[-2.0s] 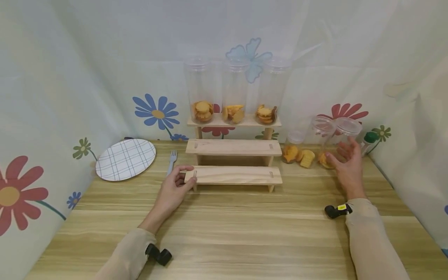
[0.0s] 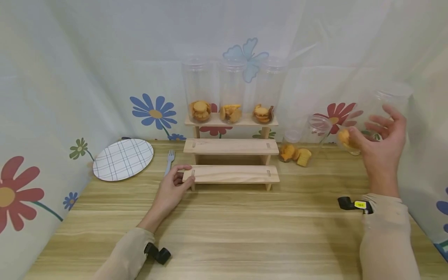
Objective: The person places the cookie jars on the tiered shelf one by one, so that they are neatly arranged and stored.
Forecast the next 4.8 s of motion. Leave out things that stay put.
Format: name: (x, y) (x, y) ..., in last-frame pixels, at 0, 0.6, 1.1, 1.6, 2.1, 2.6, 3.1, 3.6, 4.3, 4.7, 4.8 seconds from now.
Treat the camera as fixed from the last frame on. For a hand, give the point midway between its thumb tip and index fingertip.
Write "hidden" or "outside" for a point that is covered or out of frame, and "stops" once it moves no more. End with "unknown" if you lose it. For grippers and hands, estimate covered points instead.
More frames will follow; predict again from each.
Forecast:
tall clear jar of round cookies: (372, 118) (335, 119) (284, 124) (233, 123) (207, 123) (196, 123) stops
right hand: (357, 118) (324, 118) (276, 121) (228, 121) (204, 122) (191, 125) (192, 129) (194, 130) (199, 132) (220, 133) (224, 132)

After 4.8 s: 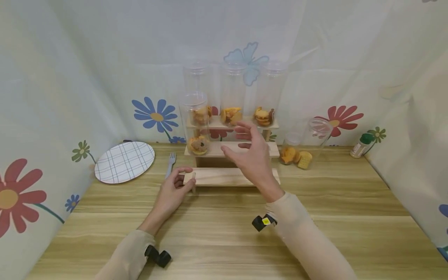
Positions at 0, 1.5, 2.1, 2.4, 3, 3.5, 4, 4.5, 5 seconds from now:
tall clear jar of yellow crackers: (312, 143) (312, 143) (312, 143) (312, 143) (312, 143) (313, 143) (320, 137) (334, 121) (322, 114)
right hand: (225, 135) (324, 123) (315, 135) (311, 138) (307, 143) (306, 143) (312, 137) (325, 123) (312, 117)

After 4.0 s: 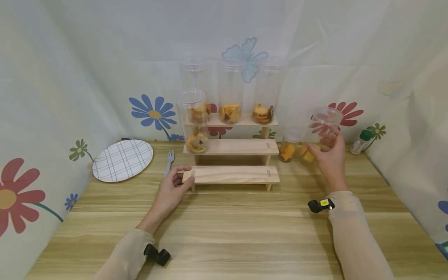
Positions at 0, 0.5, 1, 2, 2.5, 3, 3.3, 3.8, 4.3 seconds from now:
tall clear jar of yellow crackers: (319, 135) (334, 119) (321, 112) (241, 121) (232, 123) stops
right hand: (312, 135) (324, 120) (311, 114) (235, 121) (225, 125) (226, 128) (226, 129) (227, 131) (237, 130)

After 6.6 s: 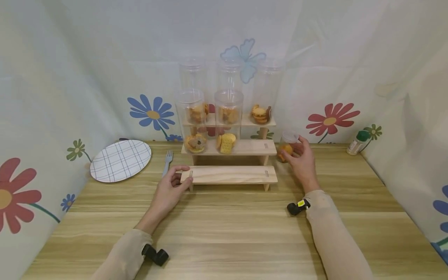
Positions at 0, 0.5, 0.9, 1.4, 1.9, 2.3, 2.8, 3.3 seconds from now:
small clear jar of orange cookies: (286, 147) (286, 147) (288, 146) (292, 139) (294, 125) (276, 128) (266, 132) (264, 132)
right hand: (282, 142) (282, 143) (283, 141) (288, 133) (286, 123) (272, 125) (262, 129) (261, 132)

